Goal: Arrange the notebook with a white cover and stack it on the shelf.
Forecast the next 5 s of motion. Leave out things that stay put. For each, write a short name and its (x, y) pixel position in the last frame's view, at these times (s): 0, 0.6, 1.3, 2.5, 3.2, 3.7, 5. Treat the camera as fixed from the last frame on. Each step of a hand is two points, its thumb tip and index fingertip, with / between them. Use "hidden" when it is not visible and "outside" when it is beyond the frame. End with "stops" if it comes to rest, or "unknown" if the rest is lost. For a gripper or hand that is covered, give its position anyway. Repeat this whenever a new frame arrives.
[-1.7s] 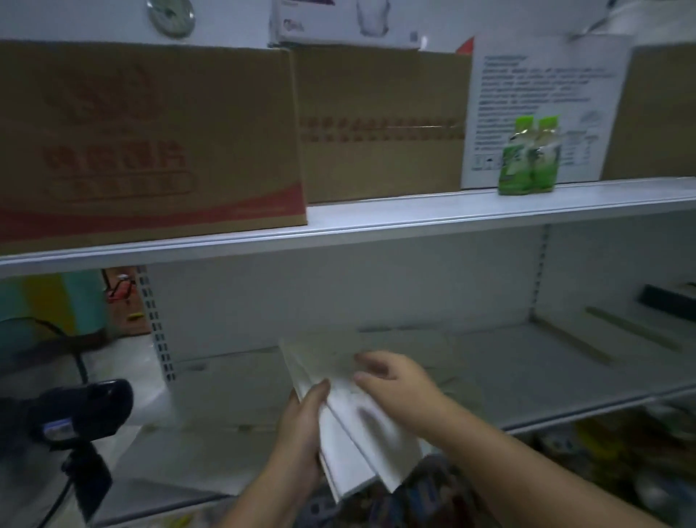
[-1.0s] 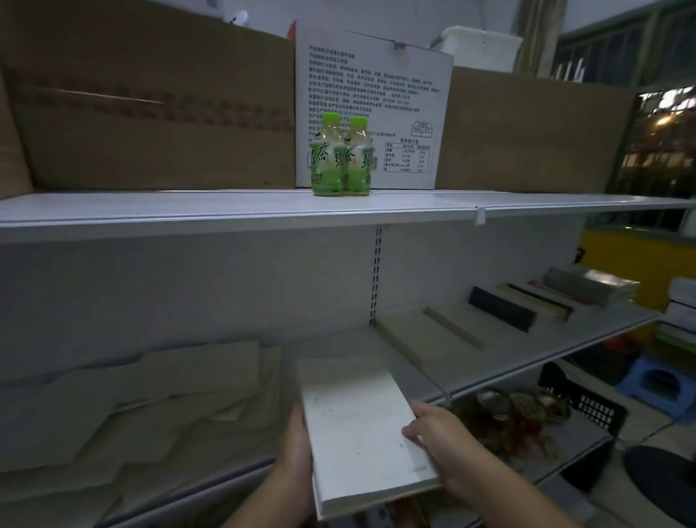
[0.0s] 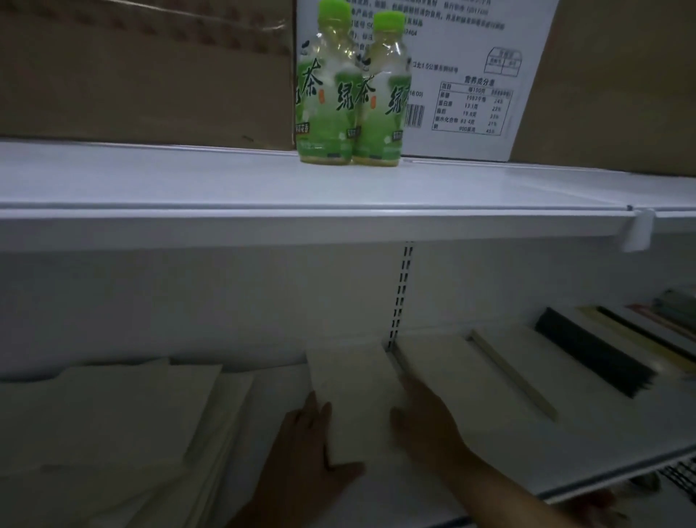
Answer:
stack of white notebooks: hidden hidden (105, 448) outside outside outside outside
left hand: (367, 466)/(324, 420) (383, 473)/(329, 397) (91, 519)/(95, 483) outside outside outside unknown
right hand: (393, 404)/(399, 373) (400, 430)/(395, 439) (376, 437)/(367, 435) (40, 321)/(37, 352) outside outside outside

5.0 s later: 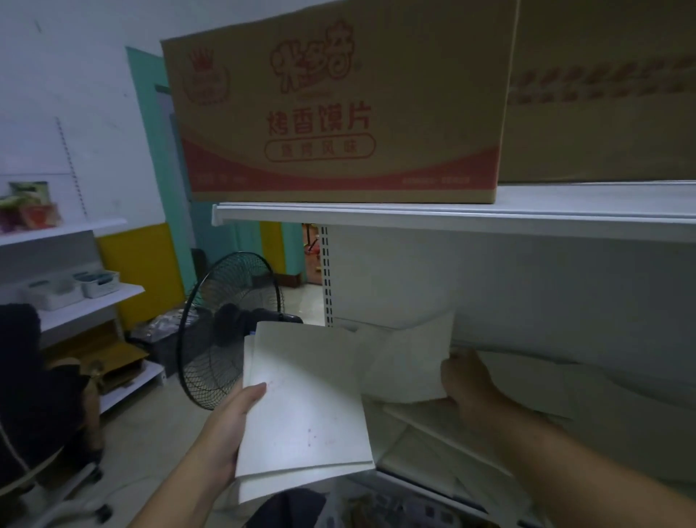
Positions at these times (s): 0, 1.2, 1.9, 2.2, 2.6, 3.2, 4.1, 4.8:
stack of white notebooks: (304, 403) outside outside outside outside stops
stack of white notebooks: hidden hidden hidden hidden hidden outside (513, 359) (475, 354)
left hand: (266, 386)/(273, 380) outside outside outside outside outside (492, 377)/(501, 392) (454, 337)/(459, 323)
right hand: (447, 371)/(432, 364) outside outside outside outside outside (589, 400)/(584, 395) (590, 424)/(597, 424)

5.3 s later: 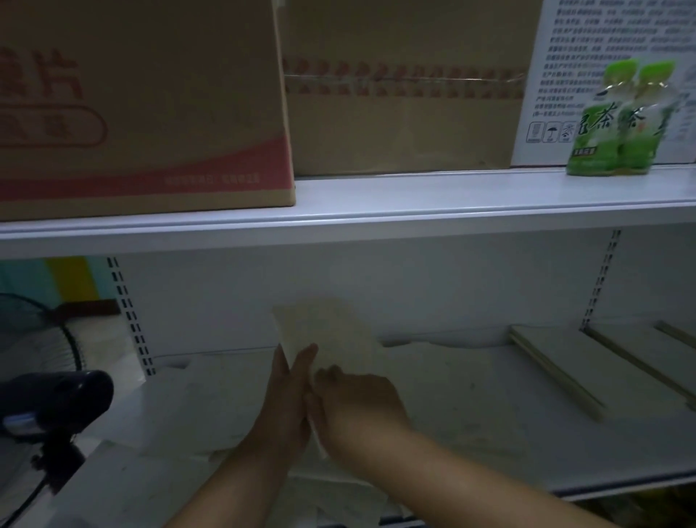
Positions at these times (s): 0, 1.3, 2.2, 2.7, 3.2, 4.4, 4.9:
stack of white notebooks: (326, 354) (642, 437) outside (687, 355) (677, 351) (676, 360) (676, 360)
left hand: (315, 349)/(315, 333) (590, 398)/(571, 381) outside/(663, 355) outside/(653, 338) outside/(642, 344) outside/(433, 480) (286, 525)/(264, 483)
right hand: (315, 403)/(335, 408) (677, 413)/(672, 370) outside (692, 347)/(692, 311) (695, 357)/(672, 345) (554, 486)/(513, 453) (318, 424)/(313, 384)

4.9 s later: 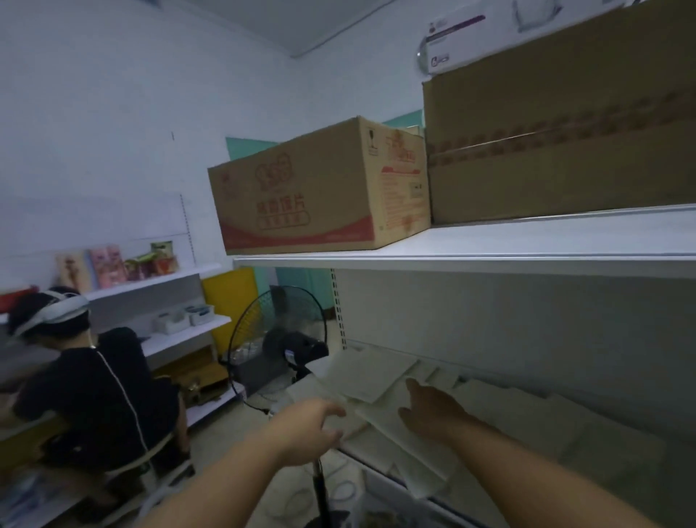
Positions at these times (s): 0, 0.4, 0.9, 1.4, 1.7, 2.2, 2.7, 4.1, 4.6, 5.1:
stack of white notebooks: (408, 430) (376, 387) (345, 344) (322, 351) (325, 350) (356, 386) (373, 387) hidden hidden hidden
white notebook: hidden hidden (406, 428) (403, 416) (377, 348) hidden hidden hidden hidden hidden
white notebook: hidden hidden hidden hidden (454, 413) (450, 394) (472, 357) hidden hidden hidden
left hand: (346, 424)/(350, 406) (319, 384)/(322, 373) (333, 351)/(340, 354) (321, 355)/(323, 343) (324, 341)/(329, 337) (359, 368)/(367, 362) (378, 370)/(386, 358) outside unknown

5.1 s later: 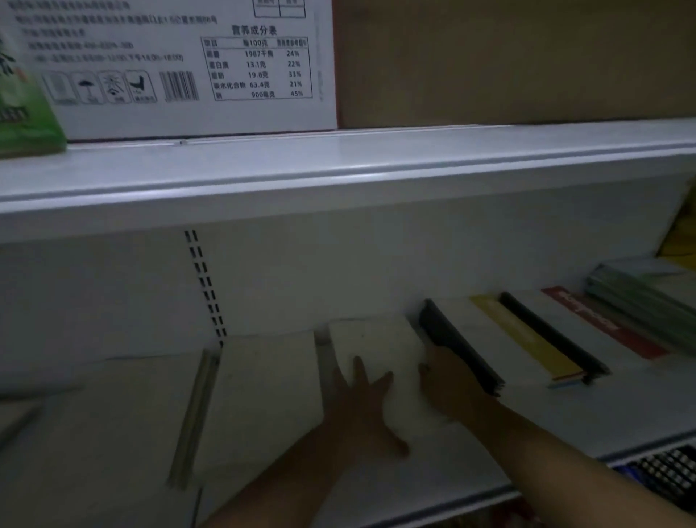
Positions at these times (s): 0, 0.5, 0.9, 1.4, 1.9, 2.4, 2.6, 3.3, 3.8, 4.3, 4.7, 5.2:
stack of white notebooks: (386, 370) (385, 364) (368, 367) stops
left hand: (403, 448)/(385, 366) (417, 446)/(388, 364) outside unknown
right hand: (427, 363)/(425, 347) (422, 367)/(420, 354) (179, 433)/(191, 373) outside outside outside outside outside outside outside unknown

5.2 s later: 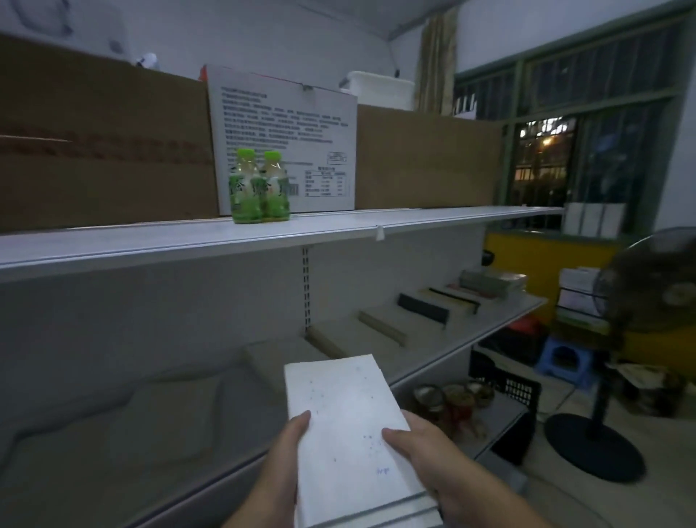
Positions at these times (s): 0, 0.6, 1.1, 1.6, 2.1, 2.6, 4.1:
stack of white notebooks: (353, 441) (332, 361) (302, 355) (304, 351) (303, 351) (290, 356) (290, 356)
white notebook: hidden hidden (192, 401) (192, 401) (192, 401) (170, 419) (47, 484)
left hand: (315, 417)/(339, 427) (303, 345)/(305, 354) (276, 358)/(265, 369) (267, 369)/(267, 361) (275, 350)/(269, 362) (137, 425)/(108, 426) (22, 486)/(16, 475)
right hand: (382, 437)/(369, 427) (353, 363)/(349, 354) (315, 353)/(316, 334) (303, 357)/(302, 357) (305, 359)/(296, 356) (245, 364)/(236, 356) (148, 407)/(170, 416)

